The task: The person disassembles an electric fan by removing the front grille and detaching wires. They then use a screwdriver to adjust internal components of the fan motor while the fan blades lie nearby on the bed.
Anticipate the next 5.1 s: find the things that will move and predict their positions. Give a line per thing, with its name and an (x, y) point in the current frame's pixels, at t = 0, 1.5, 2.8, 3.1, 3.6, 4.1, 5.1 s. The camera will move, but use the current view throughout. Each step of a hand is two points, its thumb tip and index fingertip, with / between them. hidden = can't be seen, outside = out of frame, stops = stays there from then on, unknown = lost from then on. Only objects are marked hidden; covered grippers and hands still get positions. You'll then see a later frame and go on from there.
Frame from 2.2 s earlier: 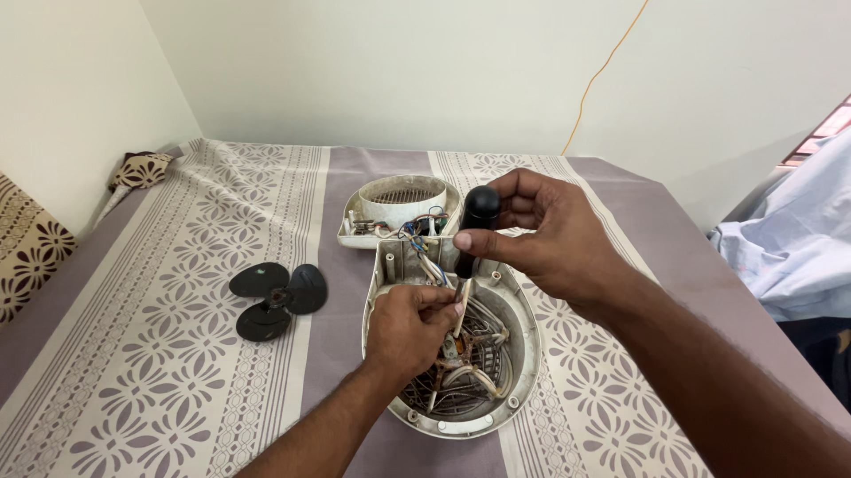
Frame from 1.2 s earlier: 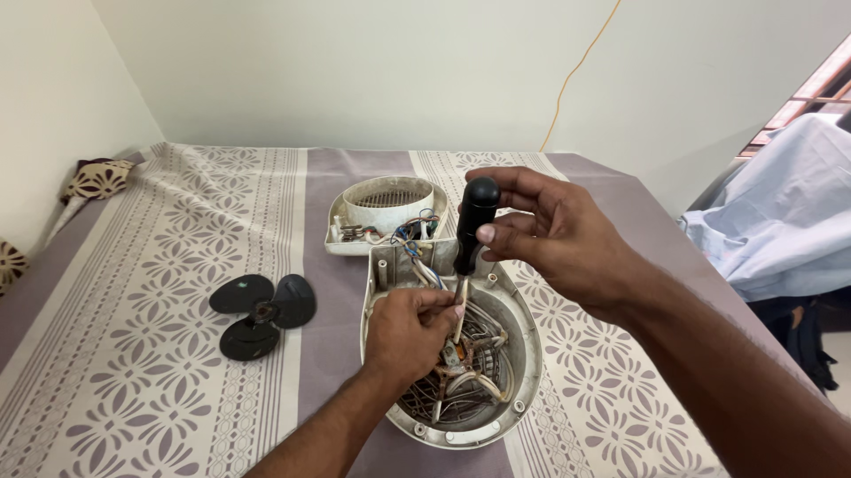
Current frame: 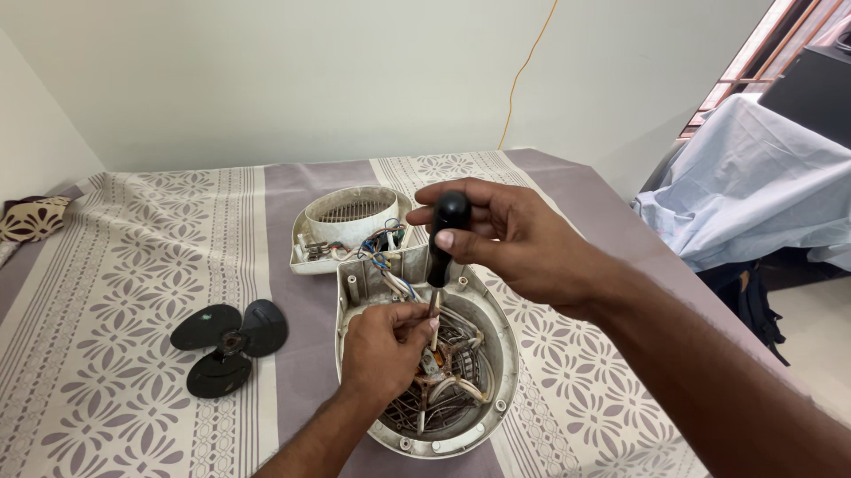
left hand: (434, 323)/(432, 311) (432, 319)/(429, 310) (434, 310)/(427, 301) (436, 309)/(432, 297) (403, 373)/(394, 319) (409, 376)/(408, 333) (416, 381)/(409, 332)
right hand: (441, 244)/(420, 200) (439, 241)/(434, 206) (428, 245)/(434, 213) (422, 253)/(445, 213) (442, 233)/(429, 194) (444, 231)/(434, 195) (446, 227)/(437, 196)

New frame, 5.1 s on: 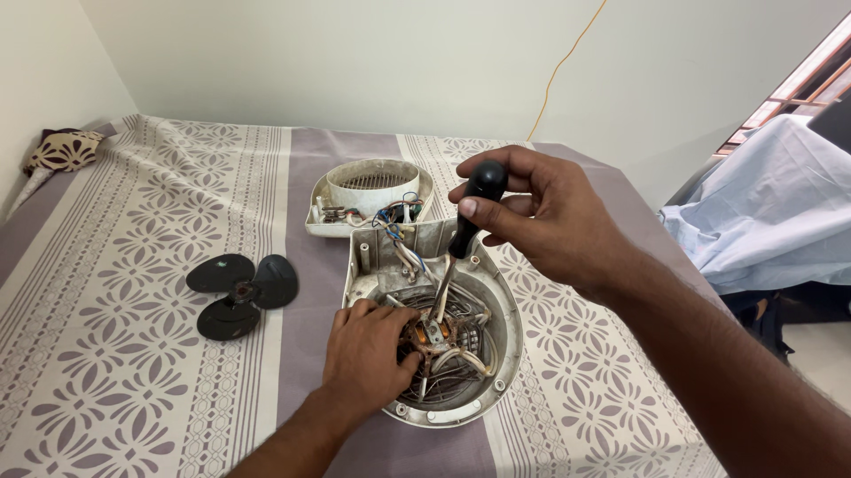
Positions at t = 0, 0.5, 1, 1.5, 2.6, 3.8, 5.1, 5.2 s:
left hand: (416, 359)/(415, 312) (433, 354)/(420, 310) (435, 358)/(421, 314) stops
right hand: (467, 207)/(462, 176) (465, 210)/(461, 176) (459, 216)/(450, 180) (459, 216)/(453, 181) (449, 219)/(454, 186) (450, 234)/(484, 203) (442, 231)/(476, 234) (443, 228)/(473, 226)

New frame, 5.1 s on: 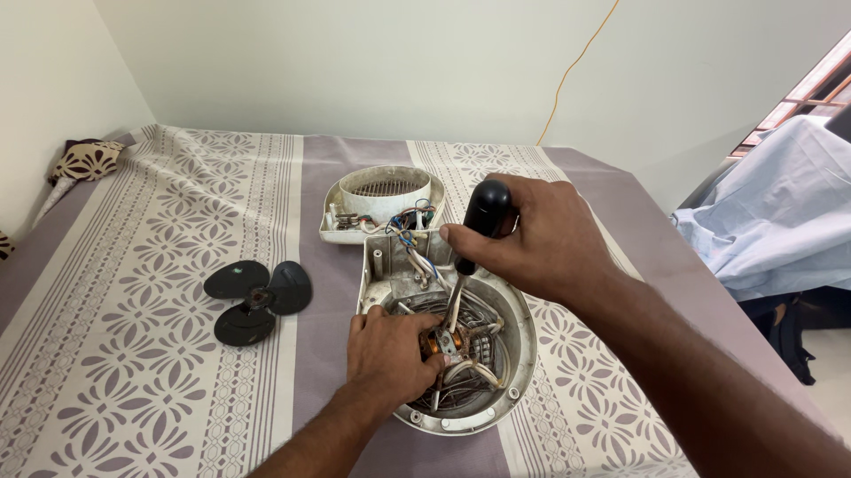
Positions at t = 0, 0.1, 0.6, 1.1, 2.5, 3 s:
right hand: (453, 237)/(488, 239) (455, 234)/(485, 232) (477, 240)/(458, 195) (451, 227)/(500, 220) (450, 229)/(461, 199) (457, 247)/(459, 217)

